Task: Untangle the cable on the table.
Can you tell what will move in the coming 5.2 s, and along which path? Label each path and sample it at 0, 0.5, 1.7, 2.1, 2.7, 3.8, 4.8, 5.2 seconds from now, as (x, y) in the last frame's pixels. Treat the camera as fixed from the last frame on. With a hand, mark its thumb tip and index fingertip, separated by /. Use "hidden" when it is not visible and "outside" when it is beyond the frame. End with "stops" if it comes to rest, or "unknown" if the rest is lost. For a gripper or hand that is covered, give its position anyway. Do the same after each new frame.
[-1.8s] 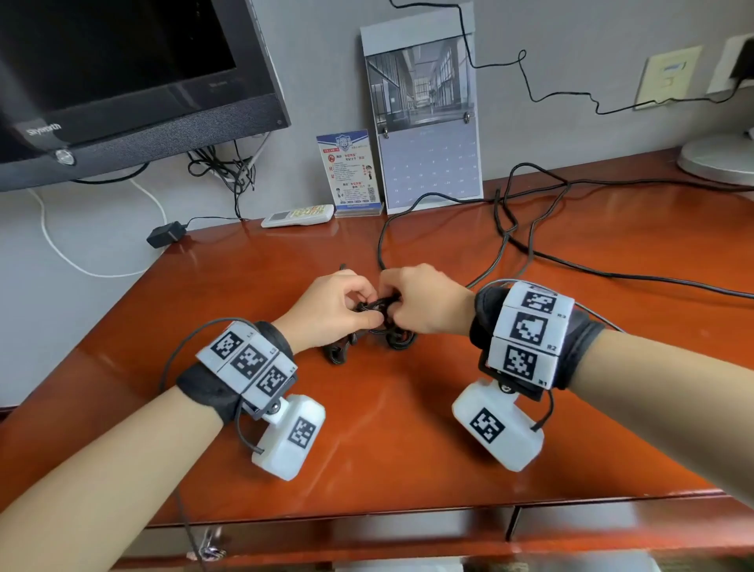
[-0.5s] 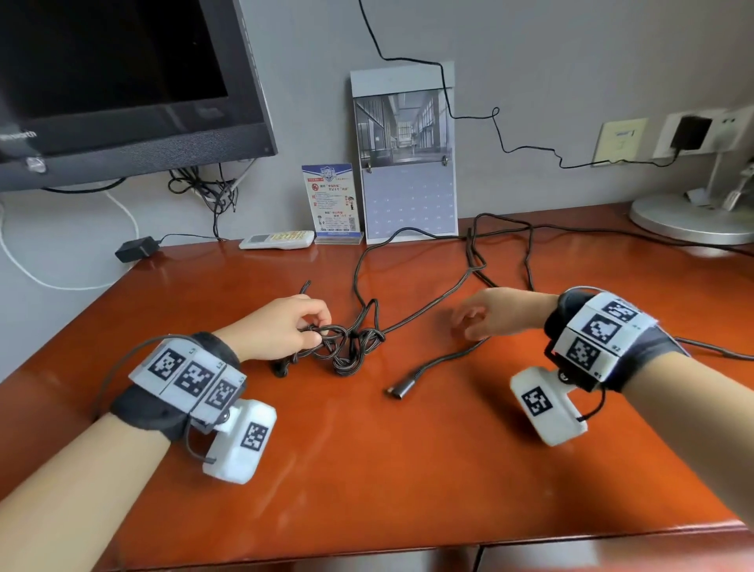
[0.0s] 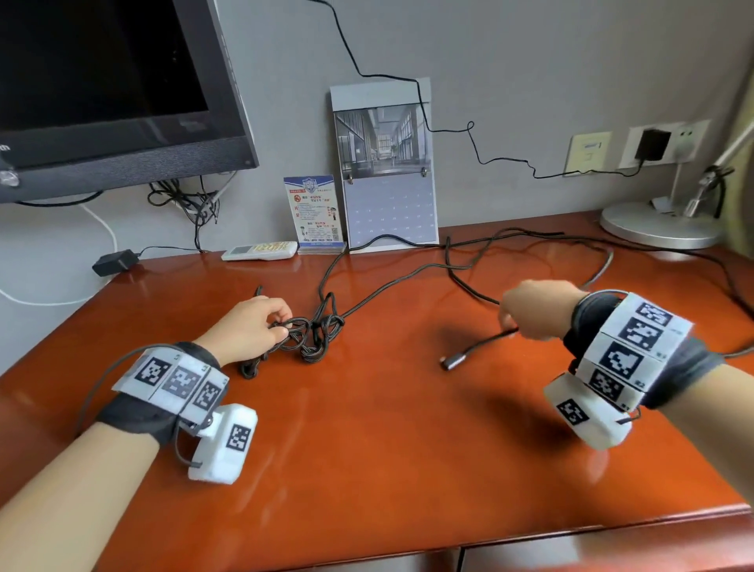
tangled black cable: (316, 331) (325, 329) (363, 306) (367, 307) (372, 318) (401, 294) (408, 305) (390, 293)
left hand: (287, 328)/(292, 325) (296, 327)/(302, 323) (353, 310)/(361, 299) (368, 310)/(363, 307) (375, 317)/(371, 315) (400, 262)/(406, 265) (427, 259)/(414, 272) (343, 205)/(340, 216)
right hand: (525, 310)/(503, 317) (394, 308)/(364, 285) (403, 295)/(388, 298) (401, 291)/(390, 287) (382, 309)/(373, 308) (437, 284)/(430, 278) (433, 283)/(435, 282) (435, 284)/(427, 281)

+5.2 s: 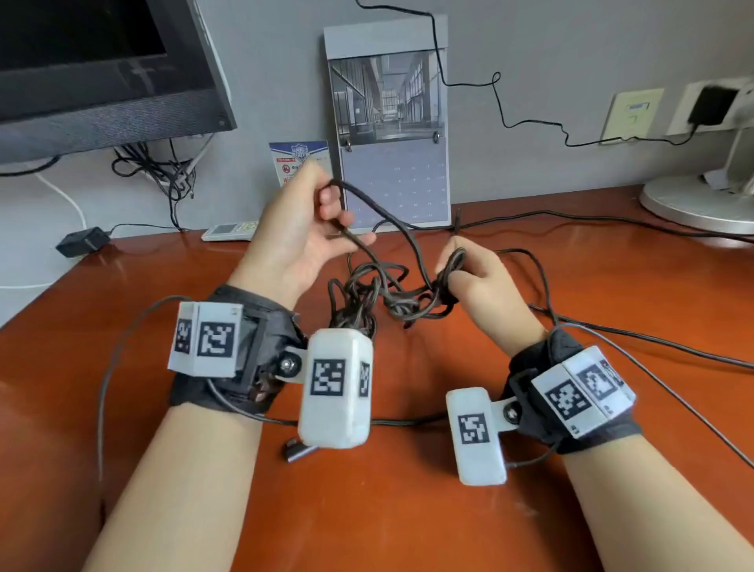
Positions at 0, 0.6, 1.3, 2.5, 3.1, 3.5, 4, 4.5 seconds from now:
tangled black cable: (395, 295) (406, 302) (413, 307) (404, 312) (383, 305) (382, 295) (371, 305) (407, 308)
left hand: (333, 178)/(329, 193) (397, 212)/(389, 215) (434, 274)/(414, 271) (386, 254)/(426, 243) (370, 222)/(374, 227) (245, 172)/(254, 173) (274, 230)/(301, 229) (393, 274)/(398, 286)
right hand: (451, 282)/(442, 278) (453, 278)/(443, 274) (445, 279)/(435, 277) (421, 281)/(411, 283) (434, 281)/(427, 279) (450, 274)/(438, 273) (432, 277)/(412, 279) (429, 269)/(424, 277)

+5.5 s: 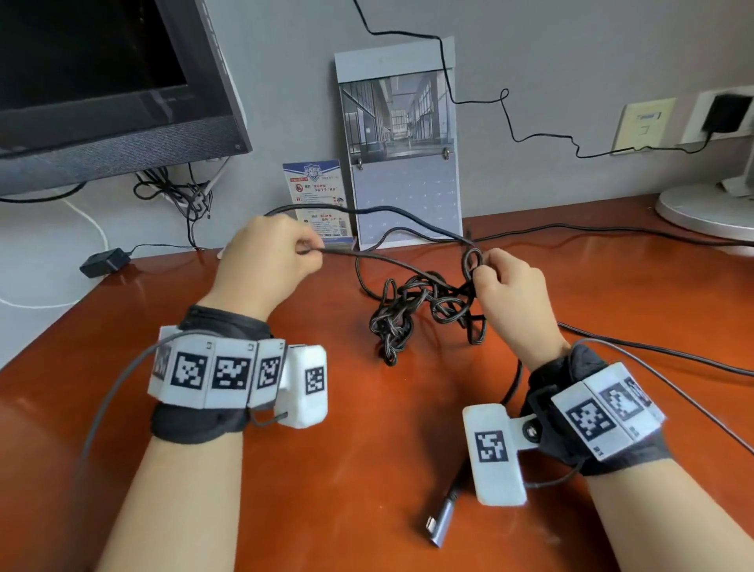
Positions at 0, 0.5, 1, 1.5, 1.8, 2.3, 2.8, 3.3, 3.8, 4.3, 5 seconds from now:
tangled black cable: (418, 300) (437, 307) (430, 297) (434, 307) (413, 304) (460, 289) (472, 292) (473, 298) (466, 310) (427, 324) (420, 330)
left hand: (320, 245)/(328, 240) (424, 265)/(427, 280) (290, 189)/(292, 227) (410, 255)/(422, 253) (369, 207)/(356, 251) (253, 183)/(273, 203) (213, 257)/(194, 260) (455, 337)/(421, 267) (408, 293)/(407, 307) (332, 139)/(365, 147) (291, 180)/(320, 191)
right hand: (486, 263)/(483, 282) (474, 271)/(470, 286) (496, 262)/(496, 283) (471, 269)/(468, 285) (474, 267)/(469, 283) (527, 252)/(510, 258) (544, 262)/(533, 264) (531, 275)/(528, 274) (531, 281)/(517, 279) (510, 277)/(505, 256) (533, 244)/(517, 241)

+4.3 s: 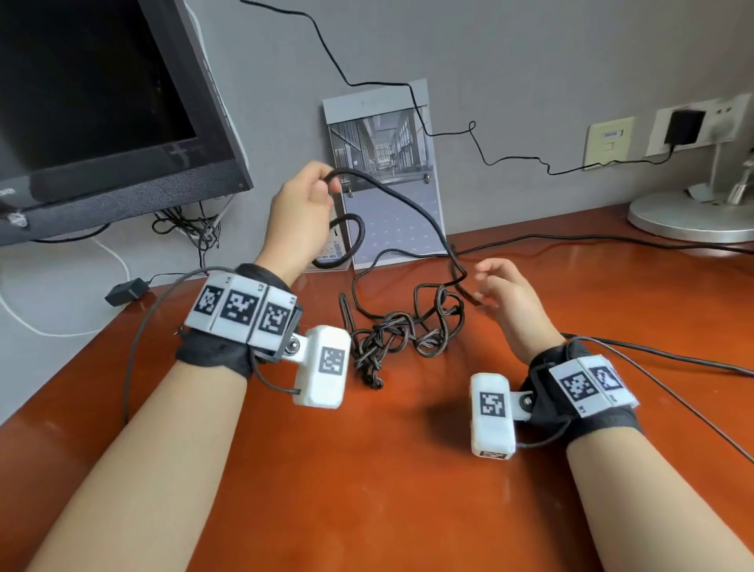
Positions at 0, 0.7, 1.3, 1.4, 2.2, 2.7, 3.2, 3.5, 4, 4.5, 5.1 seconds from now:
tangled black cable: (403, 330) (400, 336) (390, 365) (388, 356) (406, 335) (402, 356) (376, 322) (382, 322) (382, 319) (387, 321) (389, 323)
left hand: (313, 180)/(341, 185) (283, 213)/(309, 221) (444, 341)/(449, 304) (435, 326)/(438, 294) (385, 276)/(390, 291) (379, 311)/(379, 316) (354, 307)/(364, 308) (376, 323)/(383, 293) (378, 317)/(361, 340) (380, 317)/(375, 340) (384, 321)/(383, 340)
right hand: (475, 286)/(470, 268) (494, 257)/(480, 254) (504, 295)/(493, 280) (507, 296)/(497, 281) (424, 290)/(422, 287) (400, 315)/(389, 319) (378, 327)/(391, 340) (380, 335)/(396, 341) (413, 312)/(408, 322) (418, 308)/(415, 316) (396, 323)/(405, 317)

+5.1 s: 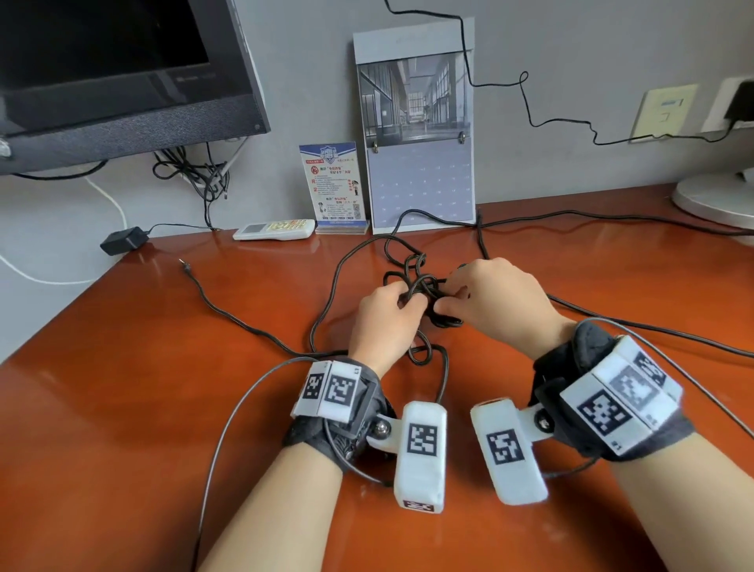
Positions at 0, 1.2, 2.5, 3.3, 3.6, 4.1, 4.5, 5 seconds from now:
tangled black cable: (422, 292) (395, 287) (419, 309) (428, 297) (438, 297) (431, 302) (439, 306) (457, 297)
left hand: (417, 290)/(414, 311) (392, 284)/(383, 279) (386, 272)/(377, 282) (309, 243)/(323, 262) (332, 237)/(340, 274) (393, 296)/(390, 305) (430, 289)/(449, 288) (434, 290)/(450, 302)
right hand: (432, 294)/(439, 288) (403, 297)/(414, 301) (442, 307)/(433, 320) (457, 296)/(440, 301) (464, 301)/(463, 309) (433, 295)/(442, 314) (441, 288)/(449, 305) (485, 269)/(475, 280)

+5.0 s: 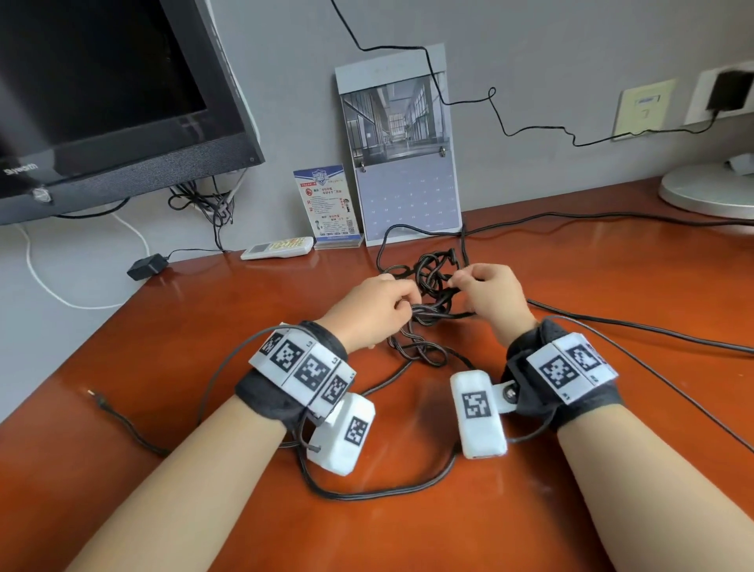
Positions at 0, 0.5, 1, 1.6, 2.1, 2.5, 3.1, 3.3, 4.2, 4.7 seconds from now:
tangled black cable: (430, 301) (421, 314) (417, 299) (415, 313) (419, 307) (414, 312) (405, 308) (416, 312) (417, 312) (409, 323)
left hand: (407, 296)/(422, 306) (407, 289)/(418, 300) (390, 301)/(394, 304) (413, 303)/(418, 304) (391, 305)/(398, 305) (392, 315)/(403, 310) (381, 317)/(391, 311) (391, 318)/(401, 314) (395, 325)/(393, 318) (395, 326)/(396, 319)
right hand: (457, 273)/(447, 285) (428, 321)/(424, 310) (498, 267)/(491, 259) (426, 299)/(420, 290) (521, 264)/(517, 262) (430, 305)/(417, 293) (530, 266)/(515, 260) (458, 277)/(438, 261) (481, 266)/(458, 252) (413, 302)/(407, 305)

